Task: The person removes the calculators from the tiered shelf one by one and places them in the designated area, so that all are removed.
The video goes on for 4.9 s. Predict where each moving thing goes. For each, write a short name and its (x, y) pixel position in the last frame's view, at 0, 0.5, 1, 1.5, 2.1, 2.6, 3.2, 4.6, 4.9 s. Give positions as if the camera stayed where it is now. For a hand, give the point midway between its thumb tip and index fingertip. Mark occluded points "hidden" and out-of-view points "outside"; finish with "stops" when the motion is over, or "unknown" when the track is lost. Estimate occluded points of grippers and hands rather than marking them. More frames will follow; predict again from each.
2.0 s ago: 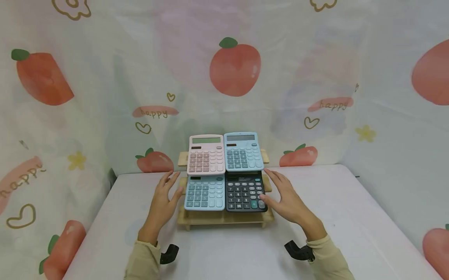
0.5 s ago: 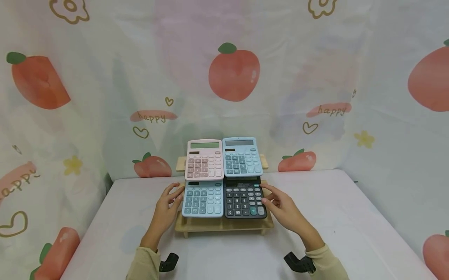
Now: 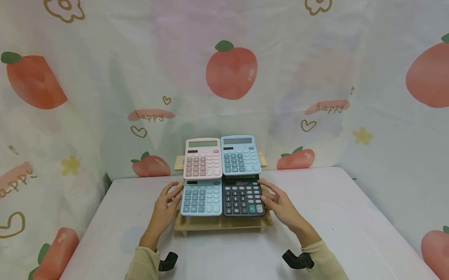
black calculator: (243, 195) (250, 194) (261, 194) (274, 195) (287, 189) (291, 186) (286, 189) (286, 193) (286, 193)
right hand: (267, 188) (273, 187) (283, 187) (296, 187) (309, 183) (315, 181) (309, 186) (311, 186) (310, 182)

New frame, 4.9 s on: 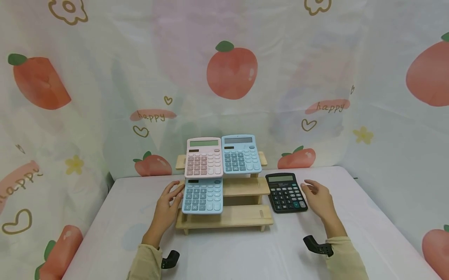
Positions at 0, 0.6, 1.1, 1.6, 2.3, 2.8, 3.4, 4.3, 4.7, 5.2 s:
light blue calculator: (203, 194) (203, 194) (203, 194) (203, 194) (203, 194) (203, 194) (203, 194) (206, 195) (210, 198) (215, 203)
right hand: (311, 181) (297, 176) (267, 187) (246, 198) (236, 202) (230, 194) (228, 194) (232, 197) (237, 200) (243, 204)

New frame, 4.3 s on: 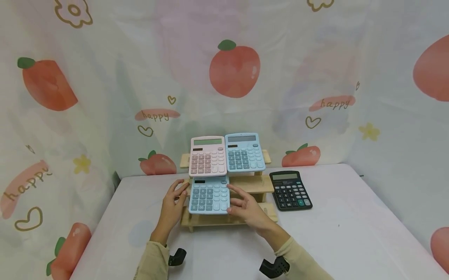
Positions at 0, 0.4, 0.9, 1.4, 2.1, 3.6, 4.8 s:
light blue calculator: (210, 194) (214, 196) (219, 201) (226, 203) (244, 198) (293, 185) (318, 177)
right hand: (235, 195) (241, 198) (246, 203) (254, 204) (272, 197) (321, 185) (346, 181)

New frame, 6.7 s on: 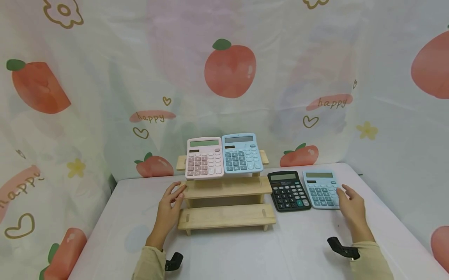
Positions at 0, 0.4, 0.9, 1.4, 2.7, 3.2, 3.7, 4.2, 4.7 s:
right hand: (351, 185) (341, 179) (325, 176) (309, 175) (270, 164) (265, 161) (263, 161) (265, 163) (268, 165)

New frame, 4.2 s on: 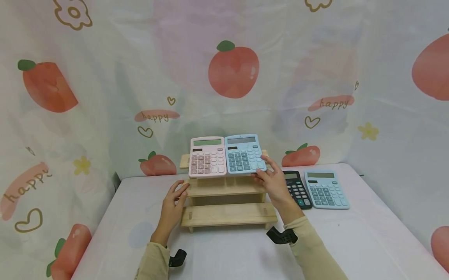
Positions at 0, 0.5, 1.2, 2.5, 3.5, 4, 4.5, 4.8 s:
light blue calculator: (246, 154) (247, 155) (251, 161) (272, 185) (291, 203) (302, 206) (309, 208) (312, 211)
right hand: (266, 162) (270, 164) (276, 170) (298, 192) (318, 211) (328, 217) (336, 219) (339, 223)

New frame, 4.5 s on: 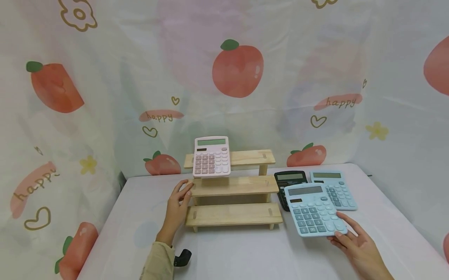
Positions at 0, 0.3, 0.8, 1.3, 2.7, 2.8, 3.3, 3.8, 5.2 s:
light blue calculator: (315, 209) (317, 212) (314, 223) (312, 227) (315, 231) stops
right hand: (342, 221) (345, 225) (341, 233) (339, 236) (352, 231) (349, 229) (329, 214) (305, 199) (246, 171)

